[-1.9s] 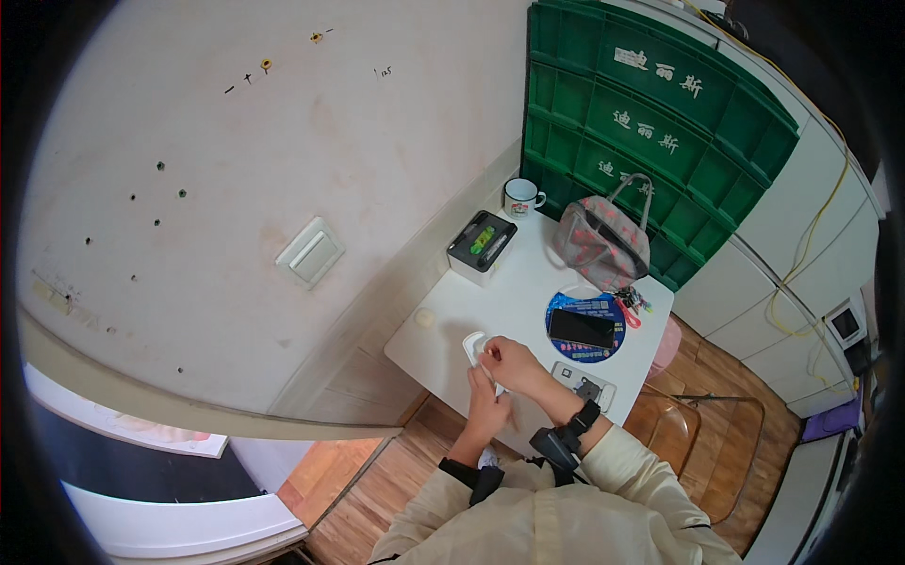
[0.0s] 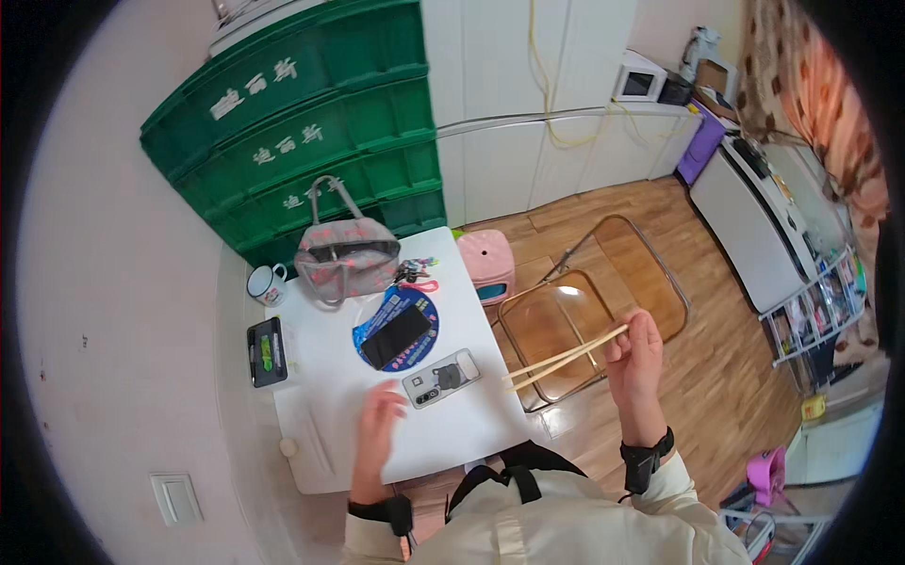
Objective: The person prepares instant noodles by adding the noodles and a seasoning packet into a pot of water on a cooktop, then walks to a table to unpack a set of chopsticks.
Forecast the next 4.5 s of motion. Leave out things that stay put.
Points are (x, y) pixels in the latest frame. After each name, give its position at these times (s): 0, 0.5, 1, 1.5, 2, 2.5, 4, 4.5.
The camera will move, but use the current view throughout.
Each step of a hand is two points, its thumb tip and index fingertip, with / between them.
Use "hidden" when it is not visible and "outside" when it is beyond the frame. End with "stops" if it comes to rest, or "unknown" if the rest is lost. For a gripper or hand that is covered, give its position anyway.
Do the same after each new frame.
pair of wooden chopsticks: (567, 357) (741, 394) (806, 367) (826, 283) (801, 222) (778, 203) (766, 158) (758, 156)
left hand: (394, 405)/(396, 386) (749, 402)/(746, 378) (813, 359)/(811, 368) (825, 271)/(826, 284) (801, 213)/(801, 223) (772, 191)/(774, 202) (753, 154)/(753, 161) (735, 151)/(736, 155)
right hand: (640, 315)/(622, 319) (785, 411)/(772, 405) (817, 407)/(812, 398) (843, 327)/(837, 312) (813, 243)/(811, 240) (788, 201)/(786, 199) (768, 156)/(768, 161) (758, 155)/(759, 158)

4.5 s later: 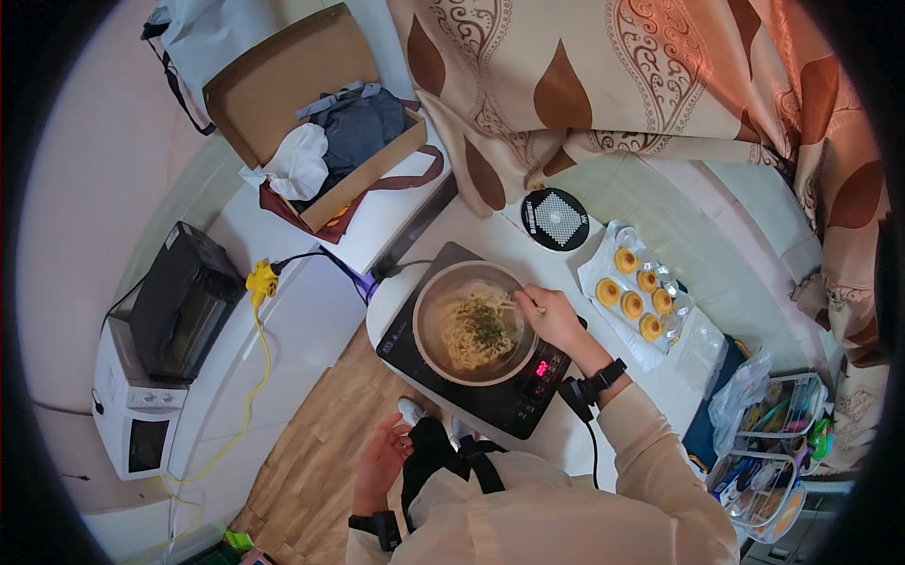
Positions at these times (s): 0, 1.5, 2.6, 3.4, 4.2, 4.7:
pair of wooden chopsticks: (520, 305) hidden (514, 333) (541, 343) (377, 518) outside
block of instant noodles: (477, 331) (476, 326) (479, 332) (483, 341) (437, 470) hidden
left hand: (379, 429)/(397, 417) (382, 431)/(397, 419) (379, 432)/(392, 423) (382, 435)/(393, 425) (372, 553)/(373, 542) outside
right hand: (520, 299)/(528, 303) (517, 317)/(524, 320) (519, 326)/(526, 332) (552, 332)/(558, 345) (414, 547)/(415, 524) outside

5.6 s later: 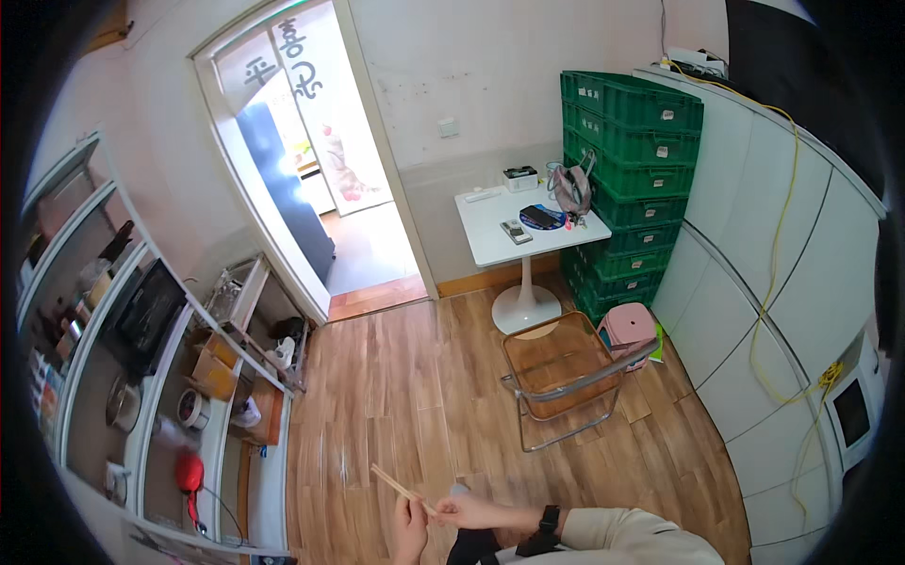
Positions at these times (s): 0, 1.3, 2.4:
pair of wooden chopsticks: (409, 494) (505, 216) (503, 211)
left hand: (416, 495)/(424, 499) (370, 296)/(372, 298) (396, 249)/(399, 252)
right hand: (437, 514)/(437, 516) (502, 227)/(502, 231) (501, 219)/(506, 215)

